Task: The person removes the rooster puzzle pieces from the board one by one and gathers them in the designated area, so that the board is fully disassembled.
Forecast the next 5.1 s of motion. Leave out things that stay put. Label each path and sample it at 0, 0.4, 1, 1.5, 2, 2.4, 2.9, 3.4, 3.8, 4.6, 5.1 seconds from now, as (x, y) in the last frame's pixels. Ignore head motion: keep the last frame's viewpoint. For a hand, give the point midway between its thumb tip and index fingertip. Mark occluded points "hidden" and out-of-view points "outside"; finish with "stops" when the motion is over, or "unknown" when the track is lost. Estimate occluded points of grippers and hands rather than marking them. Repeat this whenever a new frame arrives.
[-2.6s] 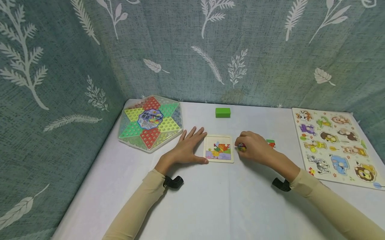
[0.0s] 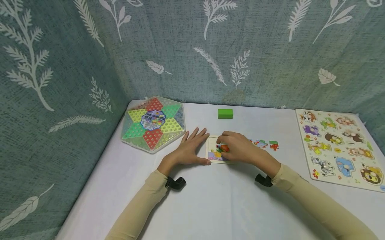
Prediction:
green and orange center puzzle piece: (220, 150) (219, 149) (219, 149) (219, 149) (219, 148) (219, 147) (223, 145) (235, 146) (243, 147) (256, 151) (260, 153)
right hand: (214, 149) (211, 151) (211, 151) (211, 150) (212, 149) (211, 148) (215, 147) (227, 148) (234, 148) (248, 151) (251, 153)

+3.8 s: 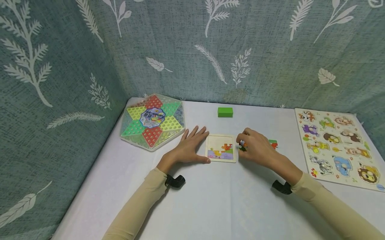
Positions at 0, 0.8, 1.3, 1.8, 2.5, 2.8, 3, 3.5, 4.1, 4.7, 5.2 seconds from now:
green and orange center puzzle piece: (242, 145) (256, 150) (259, 152) stops
right hand: (233, 147) (248, 150) (251, 152) (252, 153) (252, 153) (252, 149) (250, 147) (237, 144) (223, 147) (219, 150) (219, 151)

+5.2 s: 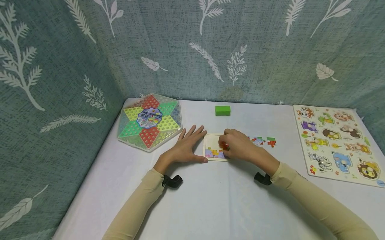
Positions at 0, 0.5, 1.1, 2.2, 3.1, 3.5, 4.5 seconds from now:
red and orange rooster-tail puzzle piece: (225, 146) (225, 144) (235, 144) (257, 148) (274, 149) (276, 150) (273, 151)
right hand: (217, 150) (218, 147) (227, 147) (248, 149) (264, 150) (267, 151) (263, 153)

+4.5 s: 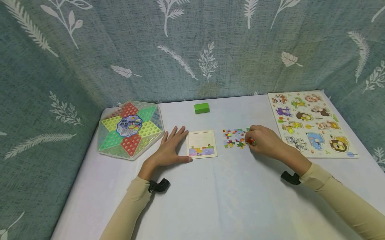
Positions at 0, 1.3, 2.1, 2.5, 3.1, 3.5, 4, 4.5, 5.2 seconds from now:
purple corner puzzle piece: (192, 152) (192, 152) (192, 152) (192, 152) (192, 152) (191, 152) (191, 152) (191, 149) (207, 145)
right hand: (242, 144) (224, 143) (190, 149) (189, 152) (187, 153) (187, 153) (188, 153) (185, 152) (201, 148)

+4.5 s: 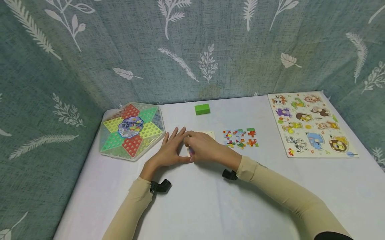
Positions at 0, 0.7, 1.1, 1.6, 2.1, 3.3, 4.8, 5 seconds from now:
purple corner puzzle piece: (191, 150) (208, 146) (217, 146) (226, 148) (232, 152) (231, 157) hidden hidden
right hand: (186, 153) (202, 148) (209, 147) (218, 148) (225, 152) (223, 157) (203, 152) (199, 152)

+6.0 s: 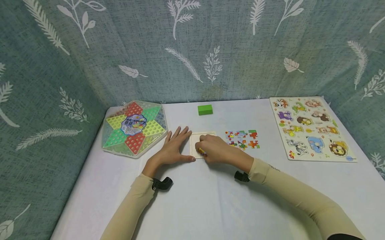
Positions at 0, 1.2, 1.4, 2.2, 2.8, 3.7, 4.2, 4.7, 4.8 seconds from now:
purple puzzle piece with yellow rooster feet: (202, 151) (209, 143) (217, 144) (239, 150) (245, 155) (242, 155) hidden hidden hidden
right hand: (197, 154) (201, 147) (208, 147) (231, 153) (237, 158) (232, 155) (216, 151) (206, 151) (206, 151)

